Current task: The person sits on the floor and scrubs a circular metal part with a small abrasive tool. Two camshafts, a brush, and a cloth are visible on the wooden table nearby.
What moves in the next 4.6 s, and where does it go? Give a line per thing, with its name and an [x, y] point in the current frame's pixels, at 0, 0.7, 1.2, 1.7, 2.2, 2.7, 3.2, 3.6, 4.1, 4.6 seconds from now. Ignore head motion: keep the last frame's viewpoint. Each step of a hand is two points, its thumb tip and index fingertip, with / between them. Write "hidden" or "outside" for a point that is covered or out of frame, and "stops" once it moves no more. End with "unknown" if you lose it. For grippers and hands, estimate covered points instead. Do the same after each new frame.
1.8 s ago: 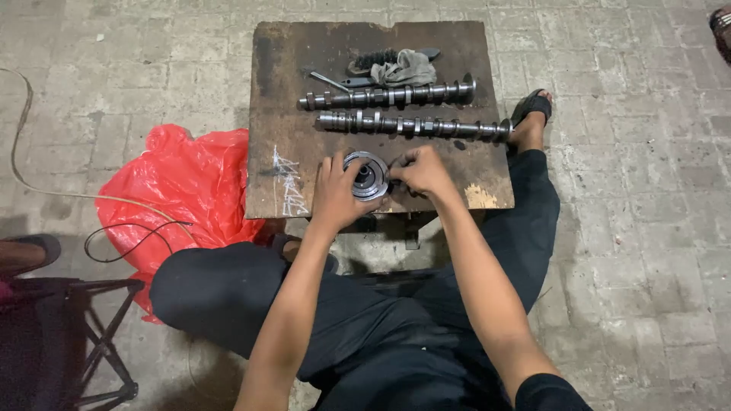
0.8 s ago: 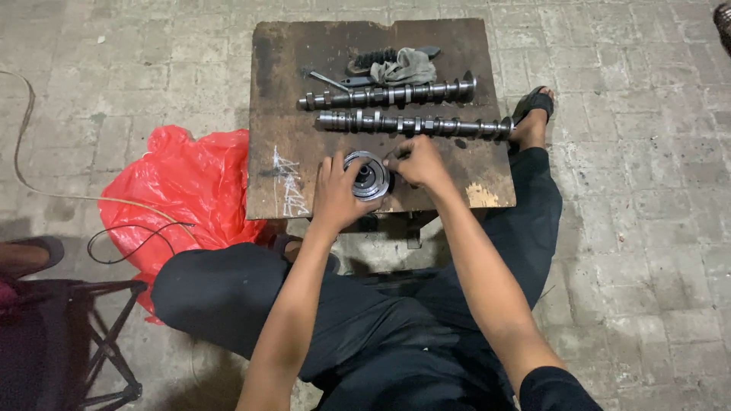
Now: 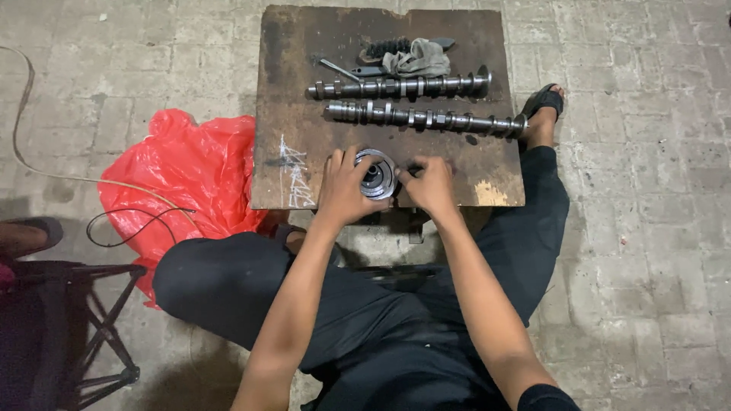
small piece of abrasive paper: [397, 171] [397, 186] [398, 184] [398, 179] [423, 168] [419, 173] [402, 179] [394, 182] [395, 183] [402, 175]
left hand: [392, 207]/[381, 163] [392, 205]/[383, 163] [390, 204]/[379, 165] [389, 206]/[380, 164] [398, 201]/[388, 152] [399, 196]/[387, 188] [400, 189]/[388, 179] [393, 181]/[388, 179] [388, 182]/[383, 184] [395, 182]/[387, 184]
right hand: [405, 173]/[409, 164] [405, 188]/[406, 186] [403, 185]/[404, 176] [405, 180]/[405, 175] [426, 164]/[420, 161] [422, 172]/[410, 173] [407, 180]/[399, 173] [402, 188]/[395, 179] [400, 184]/[399, 195] [407, 172]/[408, 201]

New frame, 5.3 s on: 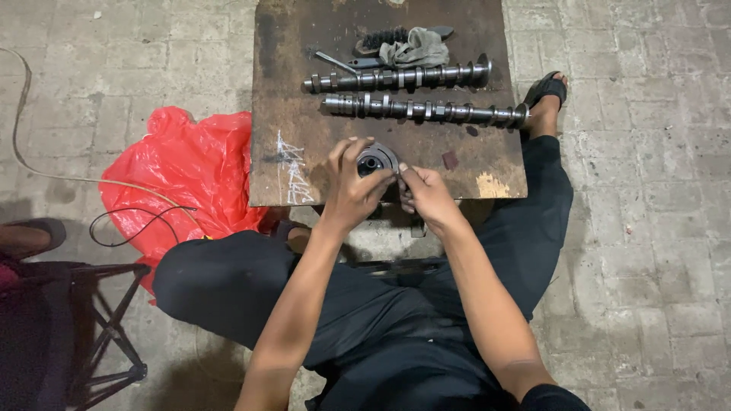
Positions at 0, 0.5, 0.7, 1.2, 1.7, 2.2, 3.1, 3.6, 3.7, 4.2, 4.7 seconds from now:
small piece of abrasive paper: [401, 167] [396, 174] [392, 177] [389, 179] [393, 173] [402, 176] [394, 168] stops
left hand: [398, 176]/[386, 176] [383, 172]/[386, 166] [382, 173]/[387, 171] [383, 175]/[384, 181] [390, 178]/[383, 182] [391, 177]/[384, 163] [387, 191]/[380, 149] [388, 191]/[379, 153] stops
right hand: [400, 166]/[405, 187] [397, 172]/[399, 191] [395, 178]/[394, 184] [393, 185]/[392, 176] [401, 173]/[406, 195] [405, 172]/[404, 180] [400, 169]/[406, 175] [403, 163]/[407, 170] [403, 158]/[404, 163] [402, 156]/[404, 161] [404, 162]/[407, 169]

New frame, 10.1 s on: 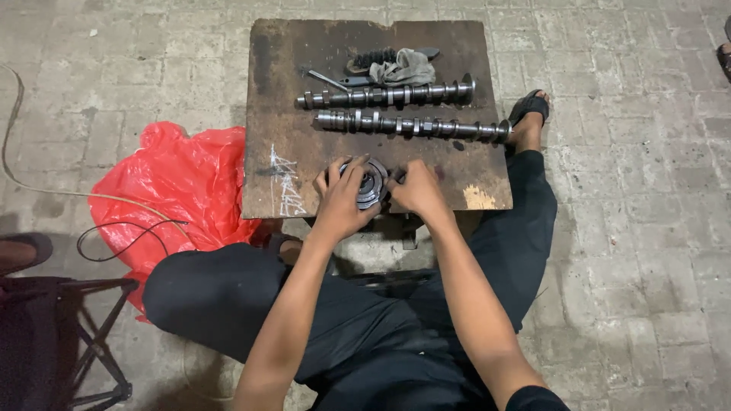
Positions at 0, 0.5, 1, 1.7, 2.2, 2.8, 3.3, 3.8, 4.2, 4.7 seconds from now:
small piece of abrasive paper: [387, 182] [389, 180] [387, 182] [387, 185] [387, 190] [383, 196] [383, 197] [382, 198] [388, 185] [387, 183]
right hand: [396, 179]/[395, 187] [393, 182]/[396, 185] [395, 184]/[396, 188] [396, 184]/[398, 189] [394, 193]/[394, 196] [389, 197]/[390, 200] [389, 200]/[391, 202] [388, 199]/[392, 201] [395, 184]/[399, 187] [393, 183]/[397, 188]

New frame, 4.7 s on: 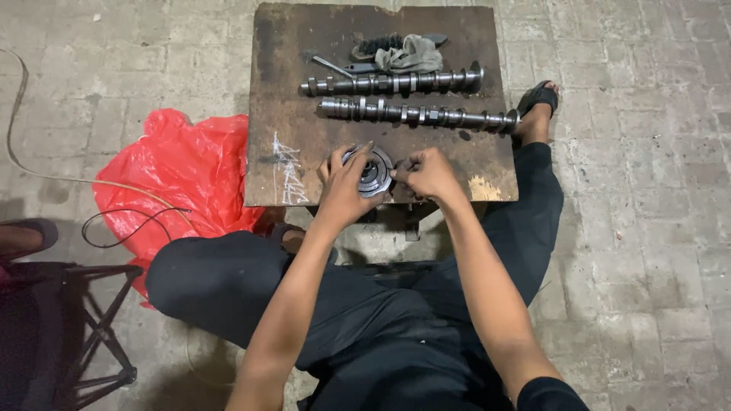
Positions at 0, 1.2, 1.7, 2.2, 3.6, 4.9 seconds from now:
left hand: [386, 196]/[376, 165] [387, 196]/[377, 165] [387, 193]/[376, 163] [381, 179]/[361, 154] [372, 187]/[355, 160] [383, 187]/[373, 153]
right hand: [398, 172]/[402, 177] [398, 161]/[400, 160] [398, 164]/[403, 166] [399, 155]/[405, 166] [406, 172]/[411, 187] [404, 175]/[404, 176]

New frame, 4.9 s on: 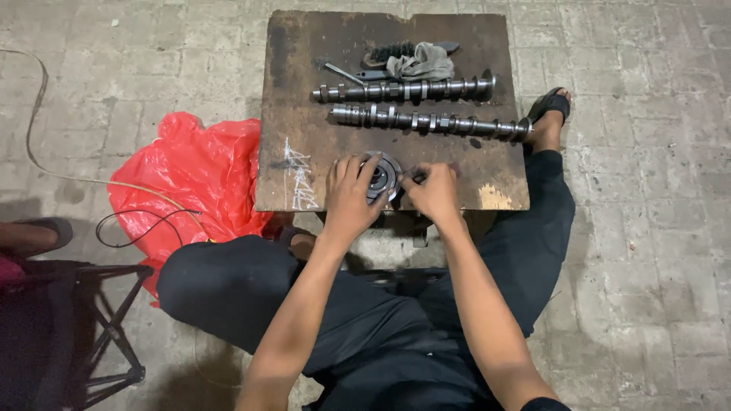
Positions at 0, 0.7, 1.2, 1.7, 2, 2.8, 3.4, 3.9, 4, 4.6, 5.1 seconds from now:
left hand: [388, 191]/[379, 157] [391, 203]/[382, 165] stops

